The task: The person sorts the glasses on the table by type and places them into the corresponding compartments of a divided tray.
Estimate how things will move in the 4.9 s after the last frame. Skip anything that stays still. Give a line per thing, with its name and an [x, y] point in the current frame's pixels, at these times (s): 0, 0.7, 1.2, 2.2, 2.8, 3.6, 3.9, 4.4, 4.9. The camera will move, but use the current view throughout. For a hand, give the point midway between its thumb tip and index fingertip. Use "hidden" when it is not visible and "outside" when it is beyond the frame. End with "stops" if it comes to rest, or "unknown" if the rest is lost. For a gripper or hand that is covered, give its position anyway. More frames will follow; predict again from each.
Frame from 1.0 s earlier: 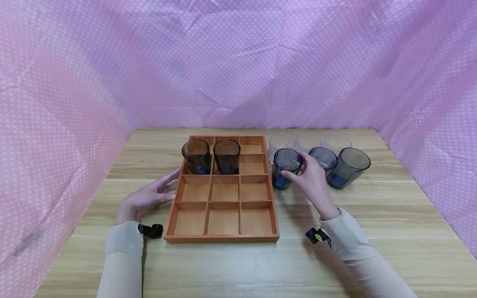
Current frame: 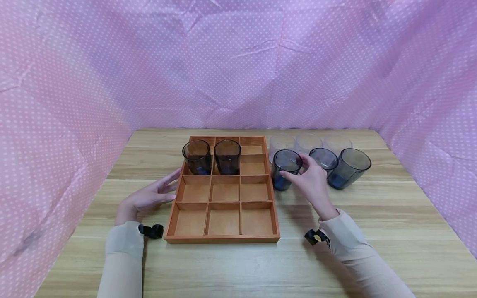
dark blue-grey glass tumbler: [285, 169] [285, 161] [278, 154] [265, 151] [261, 153] [257, 156] stops
right hand: [290, 164] [290, 155] [282, 147] [269, 143] [264, 148] [259, 151] [259, 151] [259, 151] [272, 153]

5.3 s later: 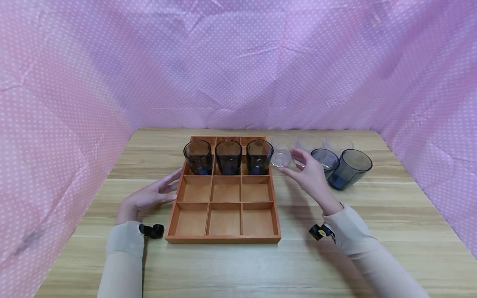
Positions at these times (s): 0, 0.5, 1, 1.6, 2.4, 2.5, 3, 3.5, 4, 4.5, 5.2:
dark blue-grey glass tumbler: [321, 166] [321, 166] [321, 166] [321, 166] [321, 166] [321, 166] [320, 168] [312, 167] [311, 170] [303, 169] [275, 170]
right hand: [285, 159] [300, 168] [317, 173] [336, 174] [333, 166] [332, 166] [330, 164] [322, 163] [320, 166] [310, 165] [282, 166]

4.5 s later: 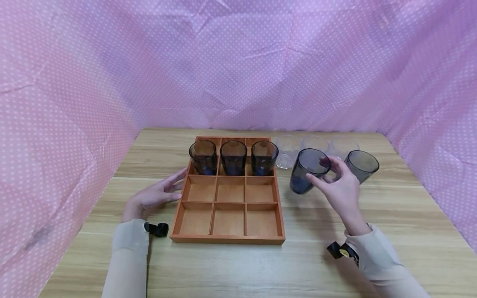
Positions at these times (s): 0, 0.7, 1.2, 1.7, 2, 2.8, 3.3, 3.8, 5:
dark blue-grey glass tumbler: [309, 171] [281, 172] [256, 172] [235, 175] [225, 175] [208, 172] [203, 173] [200, 176] [198, 181]
right hand: [316, 166] [287, 167] [259, 167] [238, 170] [227, 170] [209, 167] [203, 167] [200, 171] [198, 177]

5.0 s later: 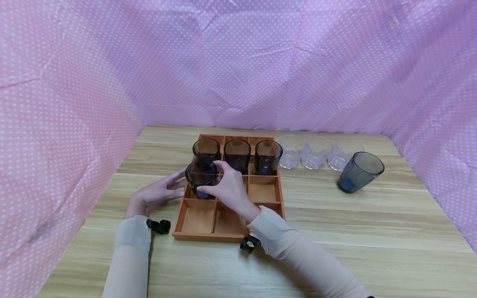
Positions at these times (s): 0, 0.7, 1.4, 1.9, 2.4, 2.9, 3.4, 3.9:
right hand: [202, 176] [202, 177] [203, 177] [210, 175] [227, 174] [247, 174] [272, 170] [309, 163]

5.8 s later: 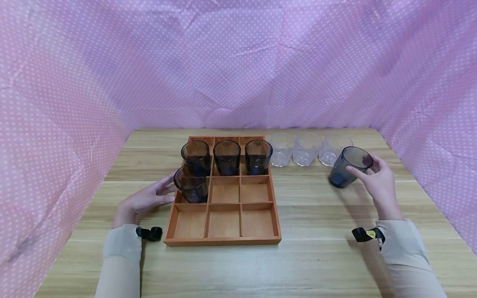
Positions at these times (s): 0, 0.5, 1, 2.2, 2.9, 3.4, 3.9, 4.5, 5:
dark blue-grey glass tumbler: [350, 166] [350, 167] [344, 168] [310, 171] [290, 171] [273, 172] [252, 171] [231, 173] [225, 177]
right hand: [360, 160] [358, 161] [353, 162] [319, 164] [295, 164] [277, 167] [254, 165] [232, 166] [225, 171]

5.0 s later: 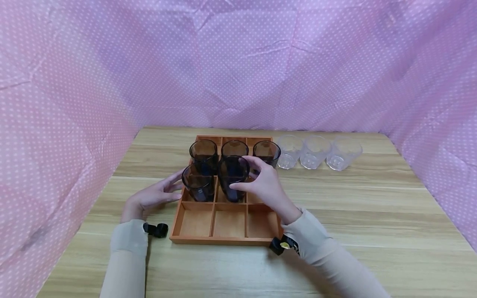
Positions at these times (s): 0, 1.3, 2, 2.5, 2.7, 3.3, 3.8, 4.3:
right hand: [234, 172] [234, 178] [235, 179] [247, 177] [254, 177] [277, 176] [296, 165] [299, 158]

